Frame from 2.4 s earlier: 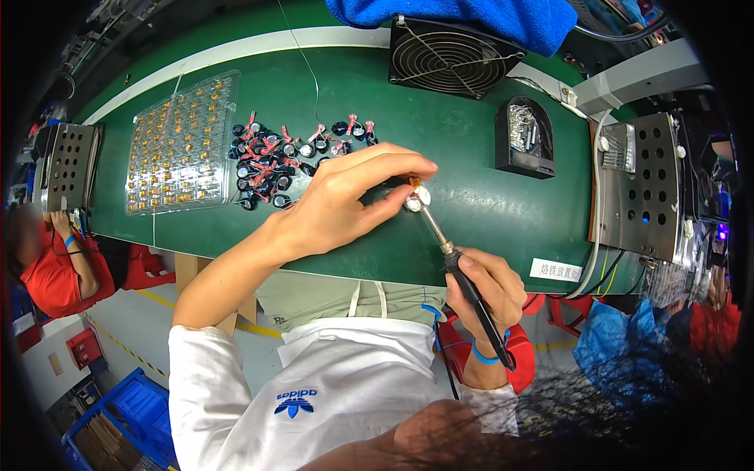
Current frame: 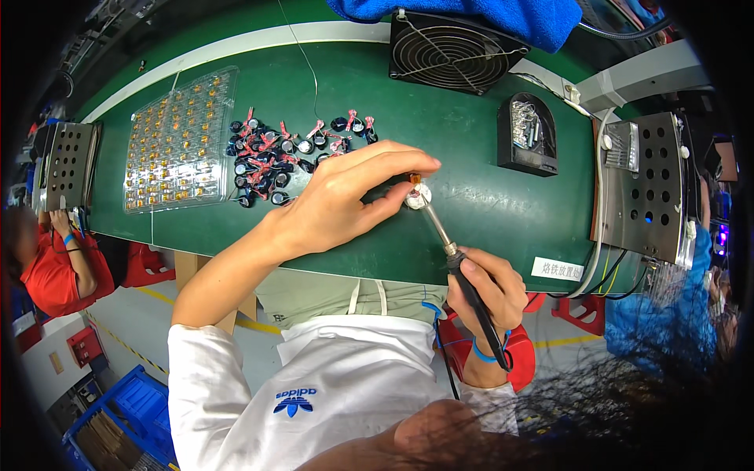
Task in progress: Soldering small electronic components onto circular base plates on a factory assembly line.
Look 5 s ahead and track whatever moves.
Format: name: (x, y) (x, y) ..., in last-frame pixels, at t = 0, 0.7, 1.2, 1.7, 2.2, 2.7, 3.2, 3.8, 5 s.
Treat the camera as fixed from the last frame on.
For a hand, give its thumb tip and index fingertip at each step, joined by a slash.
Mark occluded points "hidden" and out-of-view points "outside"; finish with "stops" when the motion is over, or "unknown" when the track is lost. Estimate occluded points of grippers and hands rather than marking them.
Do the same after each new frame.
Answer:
soldering iron: (457, 264) (454, 263) (454, 263) (458, 264) (525, 240) (502, 231) (487, 241) (492, 241) (485, 228)
round black component with red wires: (413, 200) (413, 200) (413, 200) (413, 200) (401, 190) (161, 48) stops
small gold circuit piece: (416, 179) (415, 179) (414, 179) (414, 178) hidden hidden hidden (203, 29) (203, 29)
right hand: (452, 272)/(462, 260) (450, 272)/(460, 258) (450, 271)/(461, 259) (453, 272)/(466, 258) (520, 211)/(538, 180) (471, 231)/(505, 199) (462, 234)/(481, 204) (465, 239)/(486, 211) (448, 232)/(476, 202)

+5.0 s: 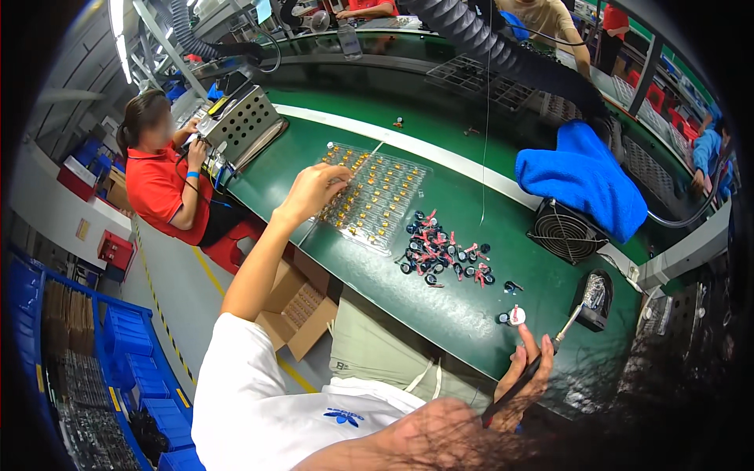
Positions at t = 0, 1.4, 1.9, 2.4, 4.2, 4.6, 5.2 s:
soldering iron: (544, 356) (511, 376) (510, 375) (512, 376) (509, 377) (520, 377) (569, 358)
small gold circuit piece: hidden (541, 304) (543, 301) (546, 300) (546, 302) (548, 296) (533, 243)
left hand: (343, 185)/(347, 173) (500, 313)/(513, 307) (505, 314)/(516, 307) (505, 315)/(518, 304) (504, 315)/(522, 302) (505, 313)/(524, 299) (446, 164)/(453, 153)
right hand: (519, 352)/(546, 335) (502, 376)/(522, 366) (501, 377)/(521, 365) (503, 379)/(523, 368) (500, 379)/(519, 367) (509, 381)/(531, 367) (551, 357)/(579, 337)

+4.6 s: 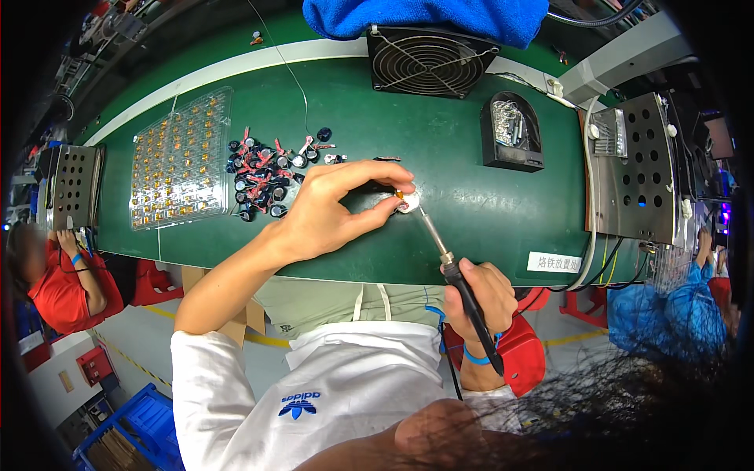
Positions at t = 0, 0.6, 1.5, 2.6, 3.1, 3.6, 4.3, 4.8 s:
soldering iron: (454, 274) (510, 223) (477, 242) (468, 240) (436, 234) (483, 260) (466, 267) (464, 263)
small gold circuit piece: (399, 194) (305, 119) (190, 46) stops
round black component with red wires: (382, 159) (382, 159) (376, 212) (401, 214) (385, 207) stops
thin solder wire: (283, 61) (283, 61) (283, 61) (283, 61) (283, 61) (251, 47) (297, 7) (284, 10)
left hand: (391, 203)/(406, 176) (231, 76)/(232, 59) (374, 200)/(383, 188) (394, 215)/(406, 199) (371, 175)/(386, 147) (291, 137)/(310, 120) (313, 150)/(340, 133) (297, 100)/(323, 81)
right hand: (441, 285)/(461, 256) (484, 227)/(510, 193) (449, 240)/(463, 215) (434, 241)/(441, 230) (413, 239)/(412, 230) (443, 268)/(472, 240) (435, 290)/(473, 240) (448, 272)/(470, 249)

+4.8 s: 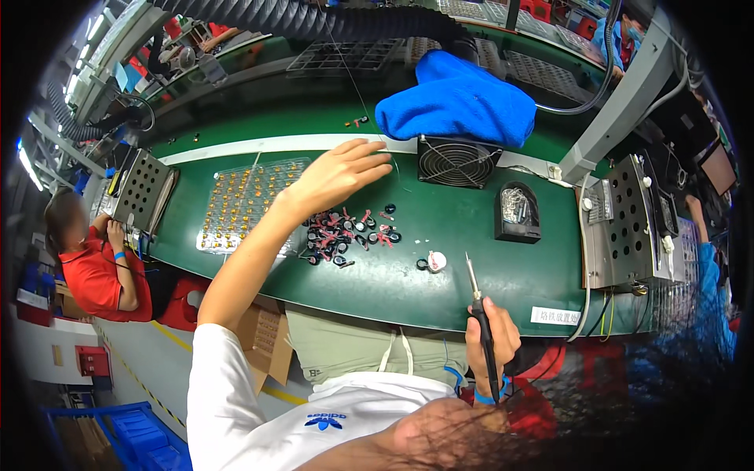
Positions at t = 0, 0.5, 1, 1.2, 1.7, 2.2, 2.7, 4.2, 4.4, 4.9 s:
soldering iron: (479, 311) (477, 316) (475, 318) (470, 320) (458, 318) (458, 318) (468, 314) (496, 294) (491, 304) (487, 307)
thin solder wire: (363, 104) (323, 126) (331, 144) (344, 149) (357, 149) (358, 147) hidden (330, 139) stops
left hand: (365, 176)/(386, 165) (388, 214)/(403, 204) (408, 244)/(430, 236) (418, 258)/(420, 254) (419, 268)/(420, 260) (423, 269)/(425, 262) (373, 205)/(375, 190) (249, 173)/(254, 163) (248, 171)/(250, 160) (335, 207)/(339, 187)
right hand: (467, 318)/(485, 299) (466, 325)/(484, 302) (465, 326)/(482, 304) (460, 327)/(477, 306) (452, 323)/(465, 307) (451, 324)/(463, 306) (460, 323)/(479, 303) (473, 310)/(487, 287) (466, 312)/(484, 285) (463, 312)/(480, 289)

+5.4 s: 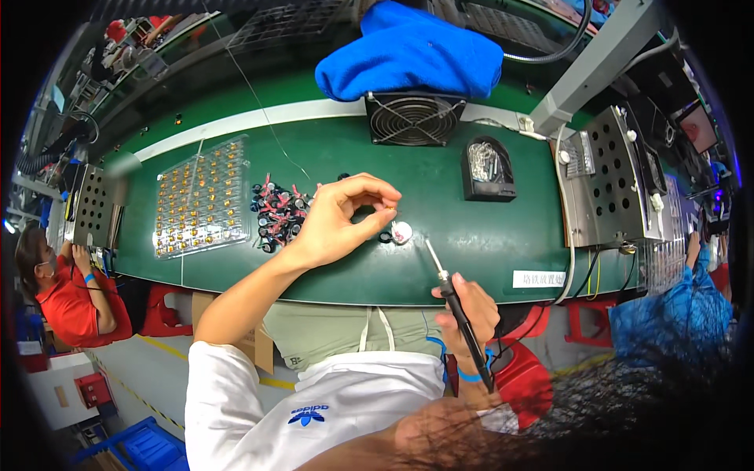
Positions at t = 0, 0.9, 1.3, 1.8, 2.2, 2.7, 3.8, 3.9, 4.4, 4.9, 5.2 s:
soldering iron: (449, 291) (436, 291) (443, 295) (439, 294) (434, 293) (449, 285) (447, 258) (446, 254) (450, 259) (451, 253) (385, 242)
round black component with red wires: (344, 178) (344, 178) (344, 178) (344, 178) (344, 178) (344, 178) (347, 175) (347, 174) (381, 201) (400, 236) (397, 236)
left hand: (389, 216)/(397, 198) (395, 235)/(404, 221) (396, 235)/(405, 223) (393, 237)/(401, 226) (393, 239)/(403, 228) (392, 232)/(402, 220) (345, 185)/(351, 171) (345, 182)/(353, 168) (366, 211)/(375, 193) (382, 236)/(395, 220) (353, 237)/(363, 229)
right hand: (433, 315)/(452, 270) (430, 299)/(444, 275) (437, 302)/(450, 279) (431, 299)/(445, 280) (427, 301)/(442, 278) (439, 301)/(458, 272) (429, 263)/(440, 232) (428, 263)/(439, 232) (427, 264)/(441, 235) (425, 261)/(426, 253) (374, 270)/(377, 249)

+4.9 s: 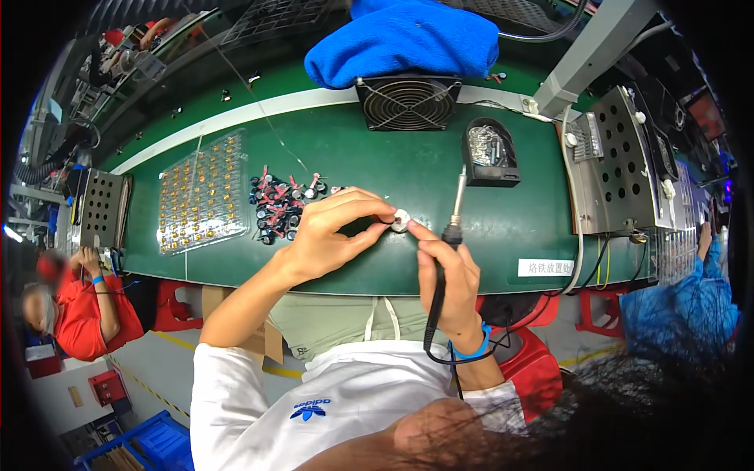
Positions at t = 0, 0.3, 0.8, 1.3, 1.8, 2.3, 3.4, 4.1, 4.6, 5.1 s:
soldering iron: (450, 241) (384, 231) (395, 226) (438, 236) (448, 235) (446, 233) (448, 284) (426, 271) (422, 271) (428, 272)
round black component with red wires: (397, 225) (393, 225) (387, 226) (381, 227) stops
left hand: (380, 225)/(391, 209) (351, 227)/(359, 219) (346, 235)/(348, 230) (169, 181)/(172, 175) (205, 202)/(205, 188) (204, 197)/(208, 185) (382, 199)/(388, 174) (379, 216)/(391, 194) stops
right hand: (424, 250)/(424, 242) (374, 260)/(375, 239) (387, 250)/(382, 225) (412, 239)/(410, 222) (419, 244)/(424, 227) (416, 242)/(421, 226) (441, 291)/(460, 269) (420, 276)/(434, 253) stops

